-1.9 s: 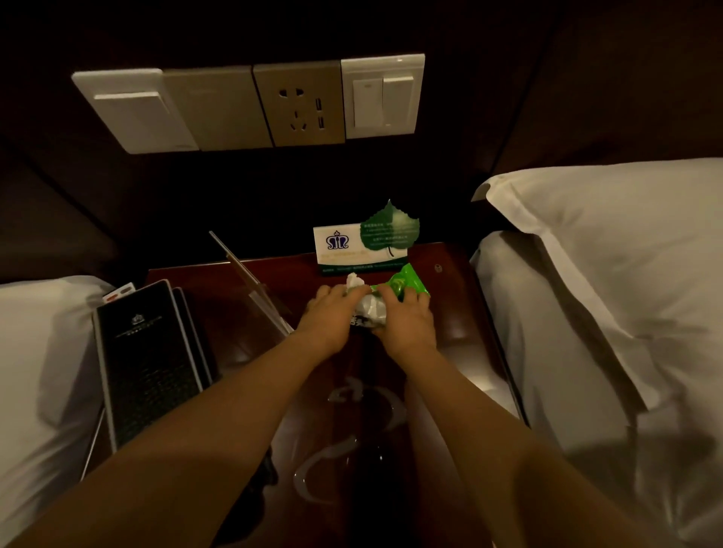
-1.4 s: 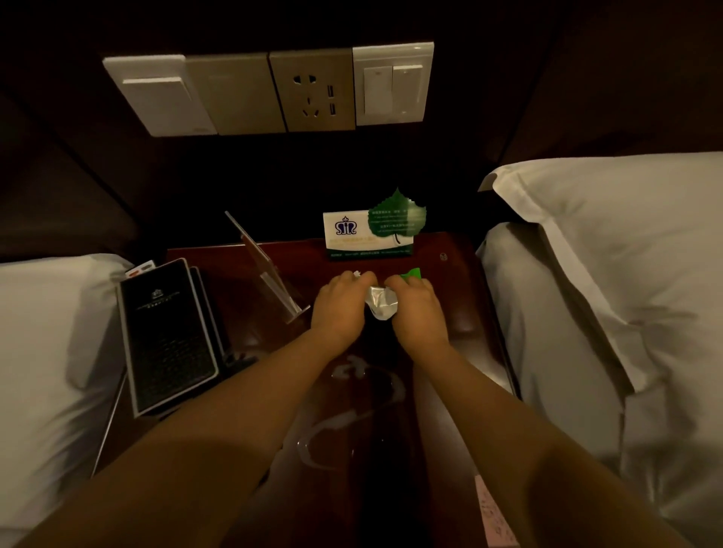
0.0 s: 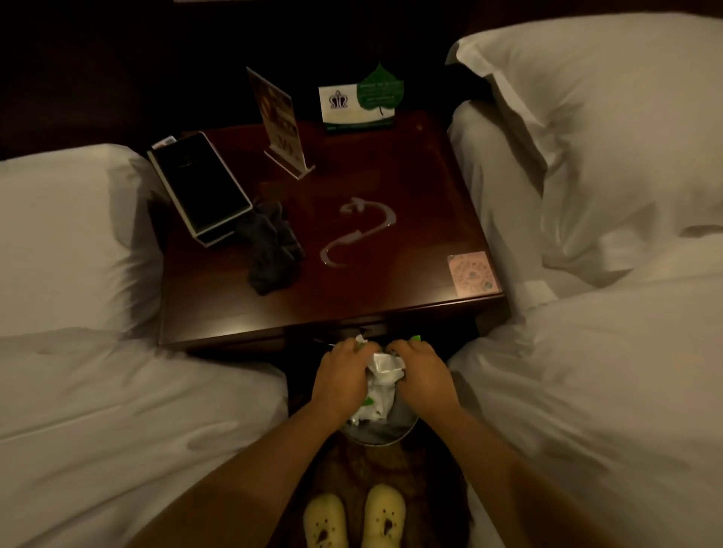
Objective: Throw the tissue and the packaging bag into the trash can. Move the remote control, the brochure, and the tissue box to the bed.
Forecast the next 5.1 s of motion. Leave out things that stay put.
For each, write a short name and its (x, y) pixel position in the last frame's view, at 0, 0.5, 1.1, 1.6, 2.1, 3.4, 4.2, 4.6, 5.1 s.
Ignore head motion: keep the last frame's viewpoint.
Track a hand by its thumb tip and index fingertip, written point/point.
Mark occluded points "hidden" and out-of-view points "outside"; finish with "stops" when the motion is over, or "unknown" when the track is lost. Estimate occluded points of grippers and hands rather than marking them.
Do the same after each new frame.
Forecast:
crumpled white tissue and green wrapper: (380, 380) (382, 391) (369, 396) (369, 396) (369, 396) hidden hidden hidden hidden
black leather remote control holder: (201, 186) (201, 186) (201, 186) (201, 186) (201, 186) (130, 190) outside outside outside
left hand: (365, 365)/(378, 343) (372, 400)/(375, 366) (366, 384)/(365, 356) (354, 270)/(352, 275) (221, 207)/(189, 183) (101, 187)/(85, 183) outside (31, 231)/(2, 218) (190, 175)/(179, 156)
right hand: (397, 369)/(388, 349) (393, 389)/(390, 372) (380, 384)/(391, 357) (375, 281)/(383, 283) (278, 204)/(292, 193) (110, 180)/(150, 175) outside/(21, 251) (52, 223)/(80, 200) (228, 167)/(244, 164)

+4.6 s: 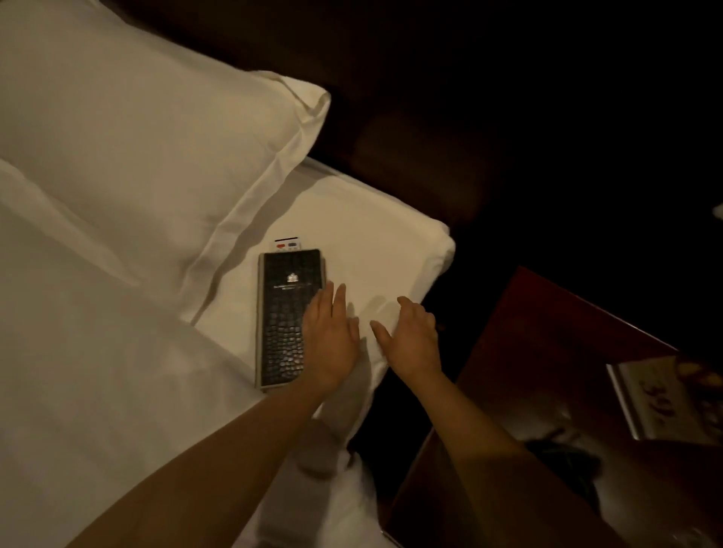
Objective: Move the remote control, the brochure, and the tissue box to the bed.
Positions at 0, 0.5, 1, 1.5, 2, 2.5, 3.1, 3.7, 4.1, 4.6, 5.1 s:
brochure stand printed with 39: (672, 400) (672, 400) (686, 405) (554, 352) (271, 362) (142, 420) stops
white card with green leaf: outside outside outside outside outside outside outside outside outside outside (652, 364)
left hand: (352, 313)/(338, 280) (535, 370)/(530, 330) (685, 378)/(671, 353) (533, 339)/(528, 334) (252, 367)/(238, 356) (111, 450)/(104, 421) (245, 410)/(244, 370) (605, 406)/(594, 367) outside outside (616, 375)/(615, 339)
right hand: (373, 318)/(401, 296) (584, 395)/(594, 388) (708, 447)/(686, 441) (595, 371)/(588, 366) (304, 376)/(295, 349) (161, 439)/(163, 400) (291, 406)/(322, 366) (674, 441)/(705, 434) outside outside (704, 391)/(722, 384)

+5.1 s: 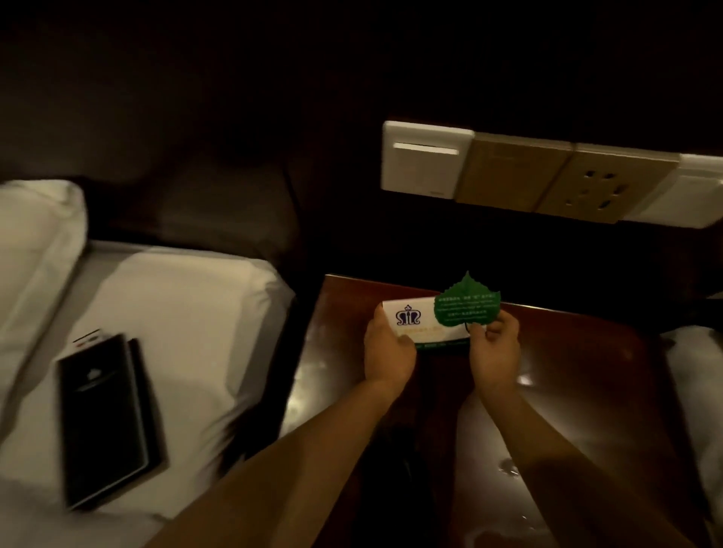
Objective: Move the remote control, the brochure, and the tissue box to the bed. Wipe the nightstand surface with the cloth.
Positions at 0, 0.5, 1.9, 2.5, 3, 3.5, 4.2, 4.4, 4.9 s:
white card with green leaf: (439, 318) (229, 324) (196, 293) (196, 293) hidden hidden hidden hidden hidden
dark gray cloth: (395, 480) (395, 480) (395, 480) (406, 469) (542, 426) (520, 514) (593, 502) (559, 406) (504, 325)
left hand: (399, 342)/(396, 310) (193, 351)/(160, 331) (295, 341)/(294, 309) (425, 356)/(427, 325) (428, 361)/(428, 325) stops
right hand: (474, 325)/(490, 313) (263, 314)/(274, 297) (356, 327)/(377, 310) (385, 492)/(394, 438) (543, 416)/(554, 383) (500, 533)/(524, 492) (593, 496)/(633, 480) (560, 401)/(594, 385) (498, 321)/(516, 297)

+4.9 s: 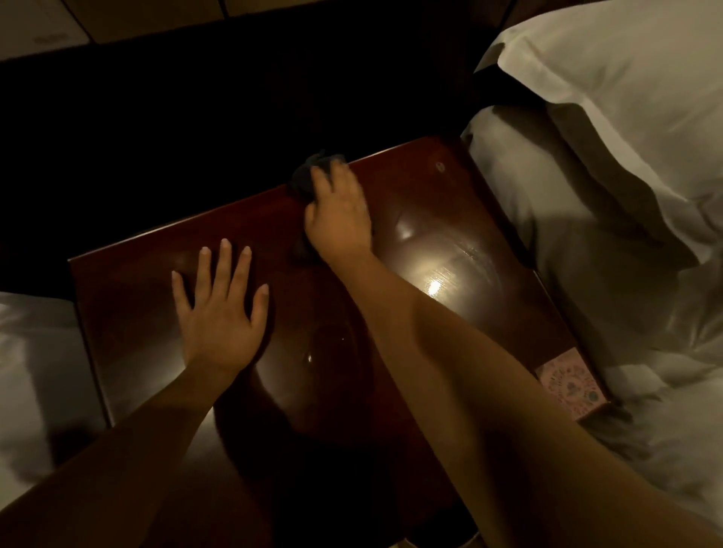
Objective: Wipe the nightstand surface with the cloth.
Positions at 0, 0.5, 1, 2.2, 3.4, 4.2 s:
dark gray cloth: (322, 201) (485, 307) (327, 365) (487, 298) (315, 450) (413, 287)
right hand: (314, 200)/(319, 163) (481, 305)/(502, 272) (306, 363)/(318, 313) (483, 292)/(498, 255) (296, 483)/(286, 426) (396, 271)/(402, 243)

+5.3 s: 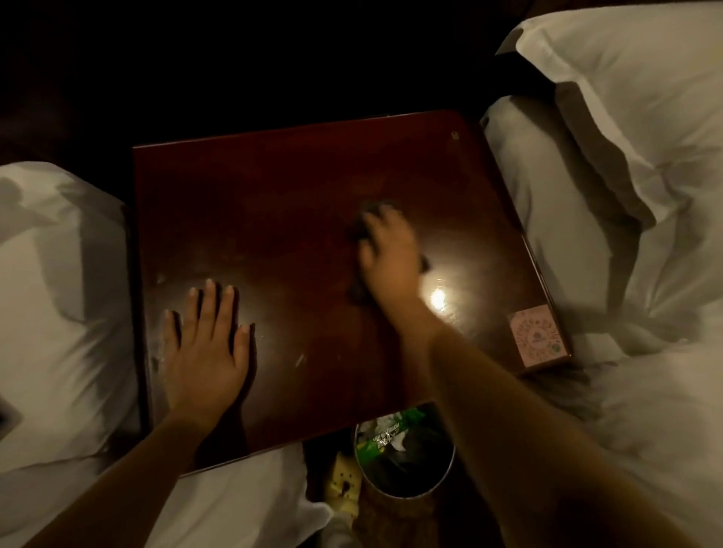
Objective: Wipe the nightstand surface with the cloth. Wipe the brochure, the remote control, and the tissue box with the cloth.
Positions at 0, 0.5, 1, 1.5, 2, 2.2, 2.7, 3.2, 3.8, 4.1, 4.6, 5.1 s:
dark gray cloth: (380, 251) (271, 250) (225, 237) (188, 502) outside outside outside outside outside outside outside (26, 368)
left hand: (242, 325)/(223, 291) (242, 325)/(225, 291) (215, 318)/(181, 283) outside outside outside outside outside outside outside outside outside
right hand: (368, 243)/(373, 214) (250, 247)/(250, 217) (205, 237)/(195, 210) (173, 499)/(151, 472) outside outside outside outside outside outside outside (11, 354)/(21, 318)

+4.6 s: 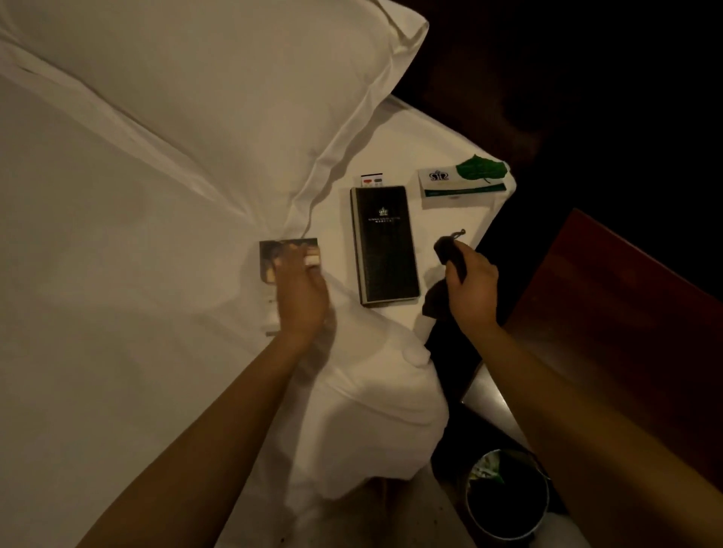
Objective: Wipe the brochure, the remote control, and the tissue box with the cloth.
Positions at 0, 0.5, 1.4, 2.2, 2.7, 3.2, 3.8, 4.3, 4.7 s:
black leather remote control holder: (384, 245) (386, 244) (432, 258) (451, 291) (385, 259) (391, 250) stops
white card with green leaf: (463, 177) (463, 177) (463, 177) (463, 177) (463, 177) (463, 177) (511, 189) (569, 213) (620, 242)
dark gray cloth: (447, 275) (479, 300) (452, 212) (485, 239) (506, 262) (533, 249) (557, 200) (604, 218) (662, 320)
left hand: (309, 265)/(308, 249) (387, 253)/(354, 256) (391, 247)/(398, 258) (412, 271)/(416, 282) (355, 249)/(350, 259) (428, 178)/(411, 180) (495, 189)/(497, 179) (540, 203)/(551, 207) (588, 225)/(598, 221)
right hand: (452, 263)/(457, 242) (484, 293)/(491, 275) (440, 197)/(440, 165) (478, 223)/(482, 194) (505, 249)/(514, 233) (540, 236)/(540, 232) (558, 187)/(567, 171) (580, 223)/(597, 194) (661, 311)/(675, 293)

